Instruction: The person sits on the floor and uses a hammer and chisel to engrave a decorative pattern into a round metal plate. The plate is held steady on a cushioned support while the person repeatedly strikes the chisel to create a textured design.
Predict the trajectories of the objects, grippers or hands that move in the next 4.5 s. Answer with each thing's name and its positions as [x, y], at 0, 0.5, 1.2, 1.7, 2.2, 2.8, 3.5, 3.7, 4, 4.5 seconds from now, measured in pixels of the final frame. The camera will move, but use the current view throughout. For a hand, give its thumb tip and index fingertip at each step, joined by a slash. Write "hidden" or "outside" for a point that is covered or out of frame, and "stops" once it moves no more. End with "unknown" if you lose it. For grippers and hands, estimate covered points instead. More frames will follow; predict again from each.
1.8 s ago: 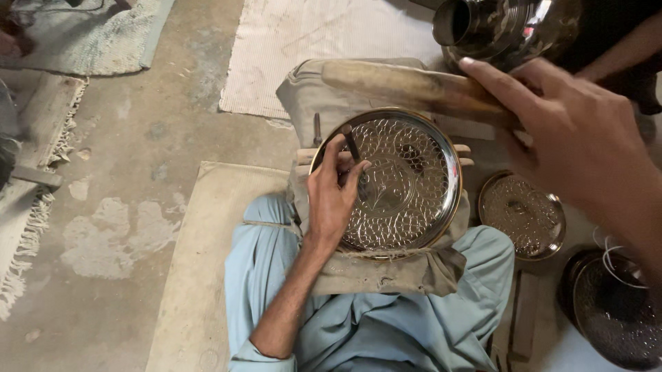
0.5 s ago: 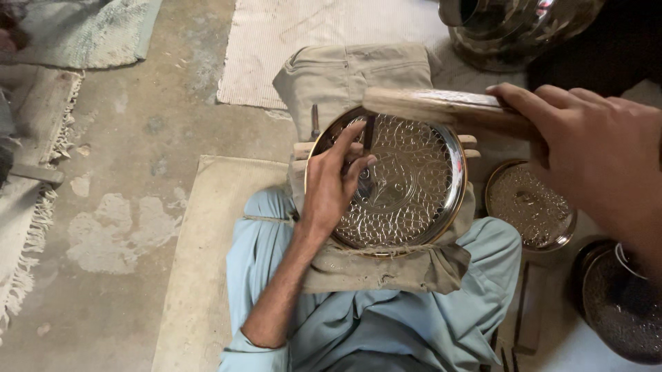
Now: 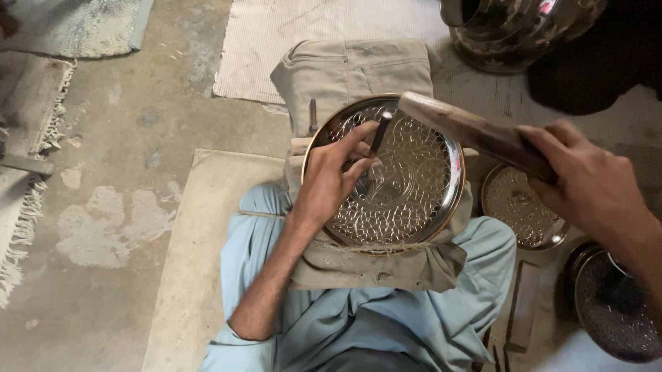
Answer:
wooden mallet stick: [481, 136] [513, 84] [444, 78] [422, 95] [421, 92] [428, 112] [435, 116] [432, 117] [438, 122] [452, 126]
dark metal chisel: [379, 136] [382, 142] [363, 139] [359, 148] [360, 151] [362, 151] [363, 153] [362, 153] [365, 155] [370, 153]
left hand: [371, 161]/[373, 122] [374, 164]/[377, 123] [368, 162]/[356, 127] [368, 164]/[352, 132] [368, 165]/[351, 135] [368, 166]/[354, 136] [371, 167]/[357, 138] stops
right hand: [529, 187]/[525, 127] [537, 146]/[551, 80] [515, 129]/[503, 70] [496, 134]/[471, 71] [486, 139]/[463, 80] [498, 130]/[465, 86] [486, 146]/[464, 86] [487, 141]/[464, 92] [507, 145]/[472, 90] [531, 146]/[491, 102]

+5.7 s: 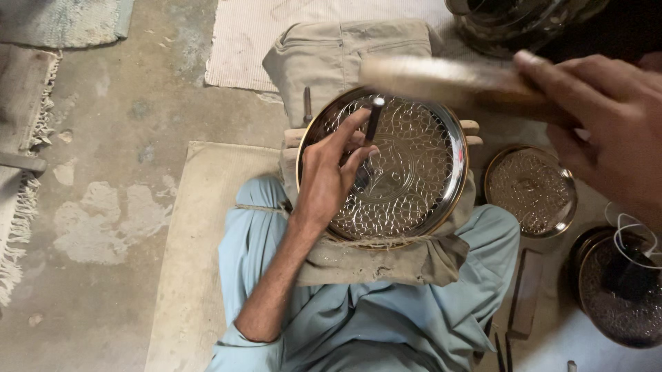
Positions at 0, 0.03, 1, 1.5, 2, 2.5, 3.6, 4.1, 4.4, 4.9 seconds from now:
wooden mallet stick: [471, 89] [475, 78] [459, 78] [426, 84] [430, 84] [434, 87] [532, 148] [499, 147] [483, 146] [482, 145]
dark metal chisel: [372, 125] [372, 125] [362, 126] [356, 135] [357, 136] [361, 138] [400, 143] [403, 147] [405, 152] [418, 154]
left hand: [365, 147]/[368, 109] [365, 147]/[368, 109] [361, 149]/[356, 110] [366, 153]/[348, 120] [367, 154]/[350, 121] [369, 158]/[354, 125] [397, 164]/[398, 128] [394, 165]/[403, 134] [396, 167]/[406, 136] [406, 173]/[421, 136]
right hand: [552, 122]/[526, 65] [548, 125]/[526, 62] [532, 116]/[510, 50] [500, 115]/[471, 53] [513, 121]/[479, 59] [506, 121]/[489, 64] [540, 205]/[570, 153] [541, 206]/[551, 146] [539, 191]/[537, 133] [535, 189]/[538, 143]

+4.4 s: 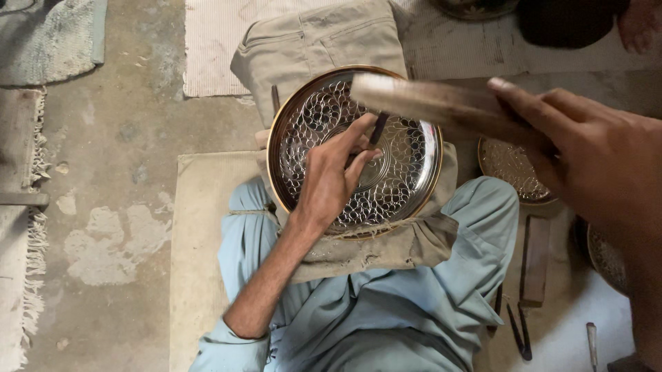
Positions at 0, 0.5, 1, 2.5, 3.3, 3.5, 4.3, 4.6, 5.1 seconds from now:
wooden mallet stick: [455, 112] [456, 111] [489, 146] [525, 184] [538, 180] [493, 167] [531, 126] [557, 98] [558, 78]
dark metal chisel: [378, 132] [389, 132] [408, 147] [415, 167] [410, 152] [390, 133] [408, 130] [406, 126] [398, 127]
left hand: [373, 149]/[375, 116] [381, 154]/[389, 114] [381, 161]/[416, 127] [384, 174]/[425, 151] [367, 165]/[410, 135] [379, 152]/[396, 112] [385, 151]/[414, 111] [386, 148]/[408, 114] [383, 148]/[400, 109]
right hand: [522, 150]/[507, 88] [520, 148]/[513, 98] [501, 185]/[523, 147] [490, 201]/[510, 196] [491, 205]/[504, 195] [497, 211]/[512, 185] [506, 184]/[536, 150] [511, 172]/[543, 136] [515, 156]/[542, 114]

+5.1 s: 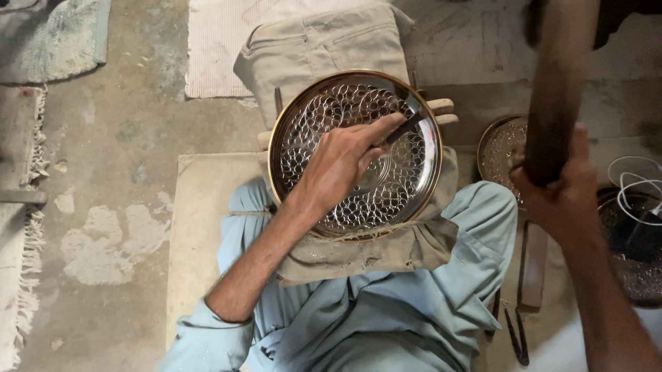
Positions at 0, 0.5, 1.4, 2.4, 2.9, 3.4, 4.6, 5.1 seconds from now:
wooden mallet stick: [559, 88] [543, 75] [469, 123] [472, 166] [466, 169] [470, 170] [514, 188] [509, 123]
dark metal chisel: [400, 132] [393, 130] [404, 133] [417, 163] [414, 164] [411, 164] [359, 132] [363, 136]
left hand: [385, 153]/[402, 114] [383, 150]/[393, 112] [387, 157]/[403, 115] [384, 169]/[421, 147] [381, 167]/[422, 146] [376, 167]/[418, 147] [362, 153]/[356, 121] [364, 156]/[359, 124]
right hand: [515, 163]/[542, 123] [519, 145]/[546, 109] [518, 166]/[521, 133] [479, 212]/[495, 184] [476, 210]/[489, 185] [485, 209]/[493, 185] [468, 236]/[476, 238] [502, 193]/[528, 164]

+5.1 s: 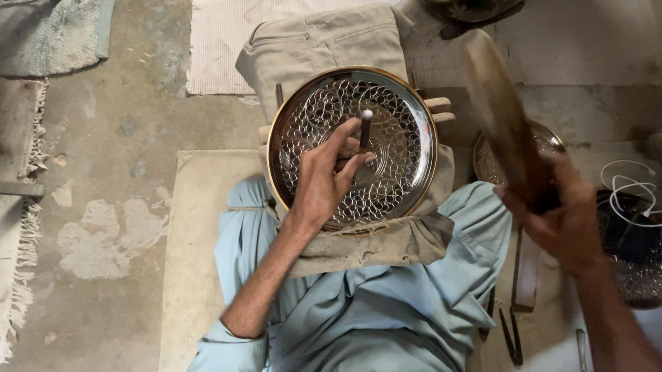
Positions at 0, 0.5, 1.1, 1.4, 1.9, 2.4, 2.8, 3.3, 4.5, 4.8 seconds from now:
wooden mallet stick: [507, 124] [464, 86] [456, 69] [459, 68] [472, 86] [463, 110] [467, 82] [466, 85] [485, 128] [486, 116]
dark metal chisel: [365, 133] [367, 134] [369, 132] [369, 131] [370, 132] [362, 134] [367, 137] [367, 130] [377, 132] [380, 131]
left hand: [365, 153]/[362, 121] [364, 154]/[365, 121] [366, 155]/[367, 121] [362, 153]/[364, 121] [358, 151]/[363, 124] [358, 153]/[357, 121] [361, 157]/[361, 122] [360, 155]/[363, 122] [377, 151]/[376, 121] [377, 153]/[377, 120]
right hand: [499, 192]/[525, 164] [497, 149]/[515, 87] [507, 124]/[510, 53] [506, 136]/[499, 69] [515, 148]/[518, 83] [522, 165]/[515, 96] [503, 150]/[503, 80] [504, 145]/[498, 85] [540, 188]/[540, 133] [521, 169]/[541, 114]

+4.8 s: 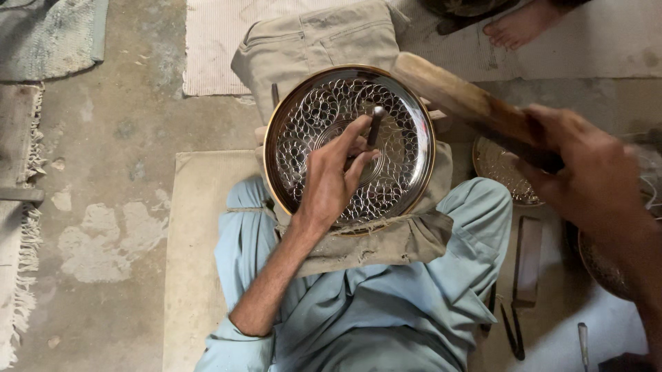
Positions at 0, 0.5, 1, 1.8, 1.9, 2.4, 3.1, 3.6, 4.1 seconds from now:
wooden mallet stick: [478, 111] [464, 67] [486, 79] [525, 185] [481, 186] [495, 195] [486, 188] [475, 179] [422, 109]
dark metal chisel: [373, 130] [373, 130] [383, 134] [420, 160] [421, 166] [420, 172] [416, 168] [418, 161] [375, 117]
left hand: [371, 152]/[369, 119] [372, 154]/[369, 118] [378, 156]/[381, 120] [388, 167]/[423, 149] [390, 170]/[425, 153] [396, 170]/[432, 161] [393, 171]/[427, 155] [386, 157]/[431, 147] [365, 148]/[369, 103]
right hand: [516, 163]/[533, 106] [516, 123]/[524, 55] [507, 147]/[525, 87] [481, 208]/[490, 205] [476, 220]/[497, 200] [474, 219]/[493, 207] [474, 221]/[493, 205] [469, 211]/[485, 196] [433, 163]/[445, 139]

